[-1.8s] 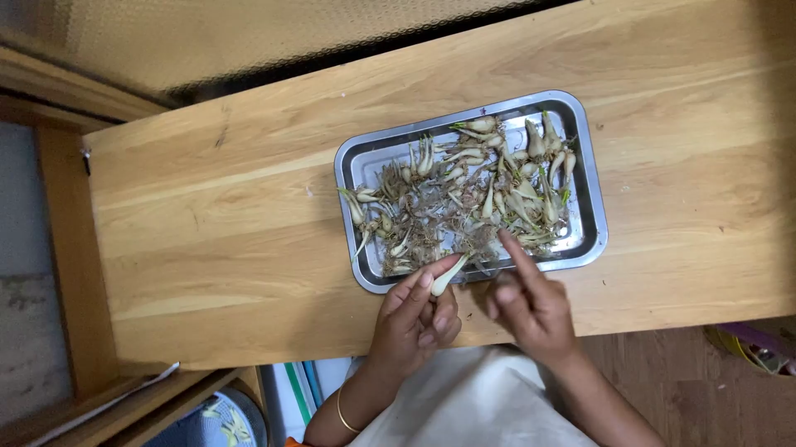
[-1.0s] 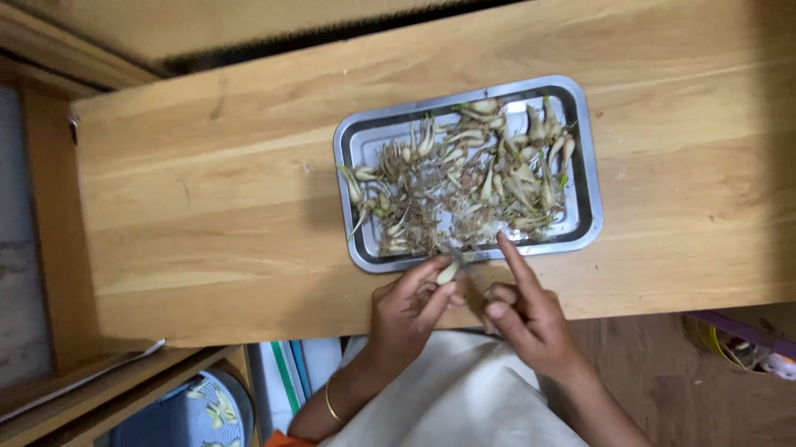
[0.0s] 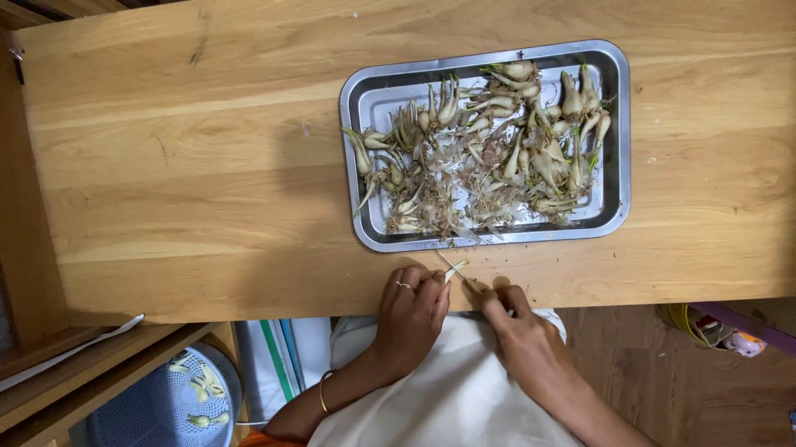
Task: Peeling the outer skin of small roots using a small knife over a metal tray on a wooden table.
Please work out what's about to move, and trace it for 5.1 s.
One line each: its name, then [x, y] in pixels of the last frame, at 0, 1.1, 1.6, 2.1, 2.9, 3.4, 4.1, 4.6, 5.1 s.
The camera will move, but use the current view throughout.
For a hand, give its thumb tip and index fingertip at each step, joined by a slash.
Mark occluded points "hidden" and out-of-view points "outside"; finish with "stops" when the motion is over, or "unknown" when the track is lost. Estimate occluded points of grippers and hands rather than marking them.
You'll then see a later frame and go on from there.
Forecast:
small knife with yellow handle: [468, 281] [464, 280] [557, 224] [586, 202] [530, 202] [539, 213] [536, 191] [529, 186] [499, 227]
small pale root bulb: [511, 163] [511, 163] [511, 163] [509, 178] [504, 205] [497, 203] [497, 197] [493, 190] [501, 203]
left hand: [446, 285]/[443, 279] [251, 387]/[243, 359] [452, 154]/[446, 162] [527, 162]/[520, 159] [480, 232]/[503, 197] [470, 231]/[494, 198] [460, 225]/[492, 192] [460, 218]/[487, 185] [468, 233]/[492, 201]
right hand: [507, 337]/[477, 291] [473, 287]/[474, 265] [533, 228]/[545, 228] [560, 225]/[553, 189] [539, 221]/[520, 174] [543, 232]/[546, 168] [542, 219]/[543, 179] [543, 207]/[541, 169] [513, 243]/[515, 178]

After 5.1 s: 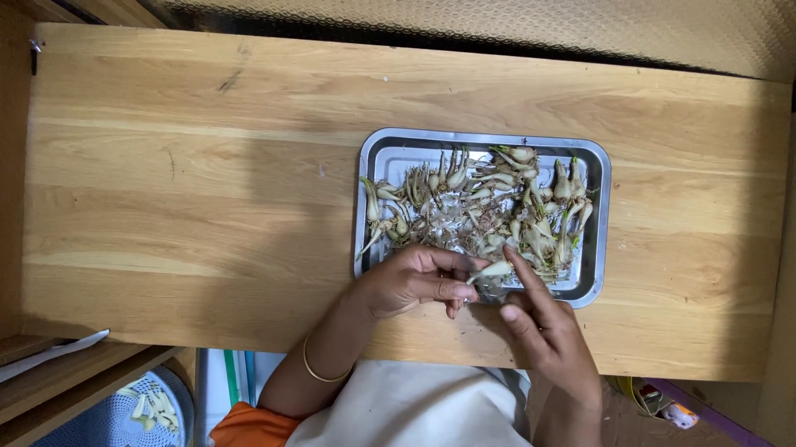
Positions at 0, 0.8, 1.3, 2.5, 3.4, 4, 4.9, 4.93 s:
small knife with yellow handle: [494, 293] [483, 297] [475, 284] [544, 307] [519, 289] [482, 303] stops
small pale root bulb: [495, 269] [499, 266] [496, 260] [498, 266] [483, 254] [488, 269] stops
right hand: [506, 310]/[512, 250] [496, 320]/[520, 250] [489, 316]/[485, 278] [568, 314]/[577, 284] [524, 300]/[526, 250] [496, 327]/[511, 259] [493, 324]/[510, 256] [500, 321]/[511, 259]

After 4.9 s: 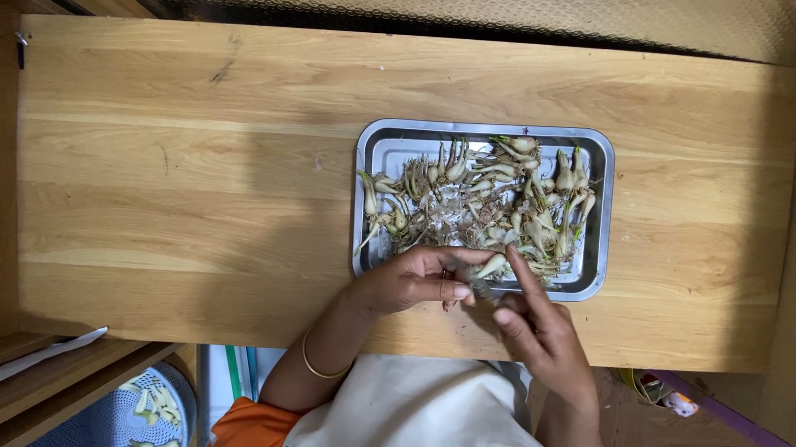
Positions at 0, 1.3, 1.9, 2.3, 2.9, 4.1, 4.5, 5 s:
small knife with yellow handle: [483, 291] [487, 298] [531, 290] [528, 280] [476, 310] [477, 303] [479, 299] [563, 267]
small pale root bulb: [493, 264] [499, 277] [499, 278] [501, 282] [483, 264] [487, 265] [487, 263] [490, 272]
left hand: [465, 294]/[495, 257] [461, 299]/[495, 269] [464, 297]/[496, 268] [464, 300]/[497, 273] [456, 296]/[492, 267] [459, 298]/[496, 252] stops
right hand: [503, 314]/[513, 251] [501, 320]/[518, 257] [533, 311]/[529, 263] [535, 315]/[526, 266] [491, 335]/[506, 262] [493, 329]/[499, 274] [490, 326]/[495, 279] [559, 285]/[574, 250]

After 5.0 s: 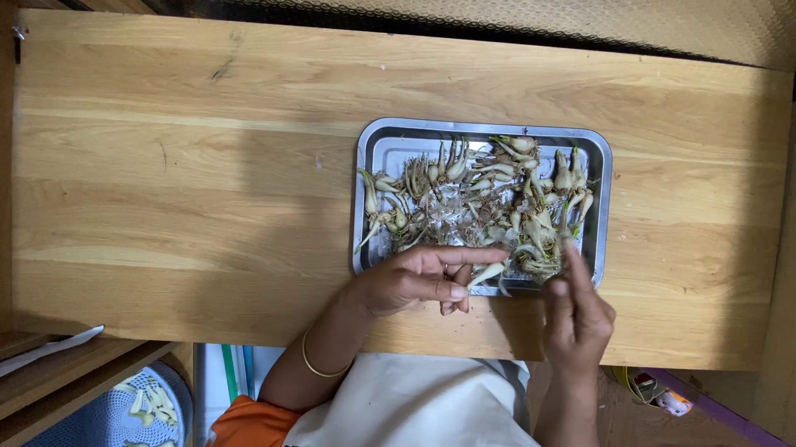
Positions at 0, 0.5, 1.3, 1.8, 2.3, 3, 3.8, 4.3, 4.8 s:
small knife with yellow handle: [562, 267] [521, 308] [529, 304] [474, 301] [522, 296] [512, 299] [480, 291] [509, 297] [495, 300]
right hand: [558, 285]/[572, 250] [517, 322]/[541, 260] [524, 309]/[545, 250] [486, 322]/[514, 252] [526, 310]/[525, 260] [511, 313]/[519, 260] [494, 317]/[517, 257] [512, 313]/[515, 258] [501, 316]/[516, 255]

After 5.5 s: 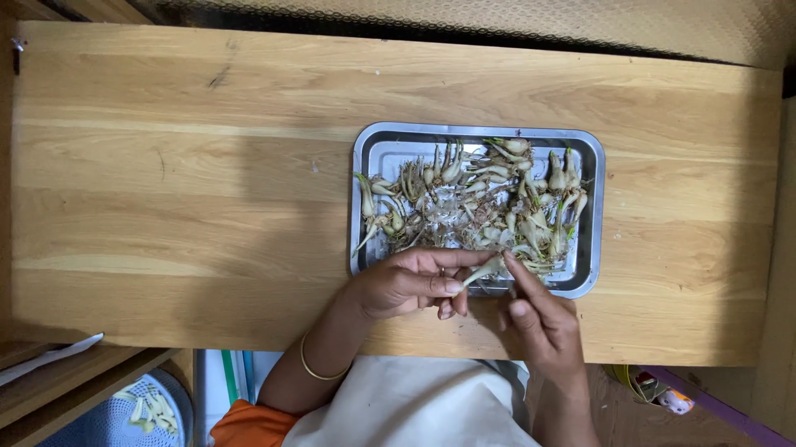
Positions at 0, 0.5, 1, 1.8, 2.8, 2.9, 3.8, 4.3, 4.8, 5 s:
small knife with yellow handle: [512, 292] [486, 280] [512, 287] [490, 300] [471, 302] [476, 292] [485, 302] [485, 309] [474, 290] [512, 273]
right hand: [513, 307]/[513, 260] [500, 308]/[508, 255] [518, 302]/[513, 261] [497, 315]/[503, 252] [481, 325]/[503, 250] [487, 318]/[503, 252] [501, 326]/[521, 246] [505, 338]/[507, 279] [489, 321]/[486, 284] [522, 310]/[525, 278]

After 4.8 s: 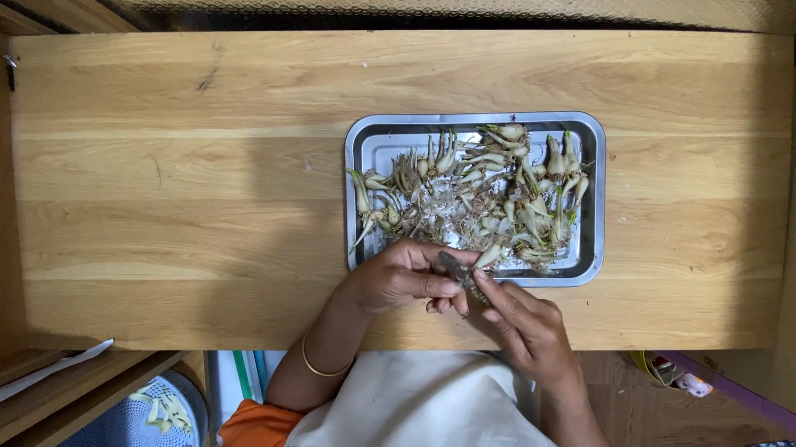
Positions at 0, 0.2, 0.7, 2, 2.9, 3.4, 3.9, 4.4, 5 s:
small knife with yellow handle: [470, 283] [509, 264] [540, 275] [548, 248] [486, 288] [470, 301] [468, 279] [465, 289] [472, 303]
right hand: [487, 314]/[481, 277] [521, 301]/[522, 268] [542, 284]/[541, 264] [542, 275]/[535, 237] [503, 313]/[528, 234] [483, 320]/[501, 248] [492, 312]/[486, 276] [482, 317]/[483, 265] [488, 327]/[510, 253]

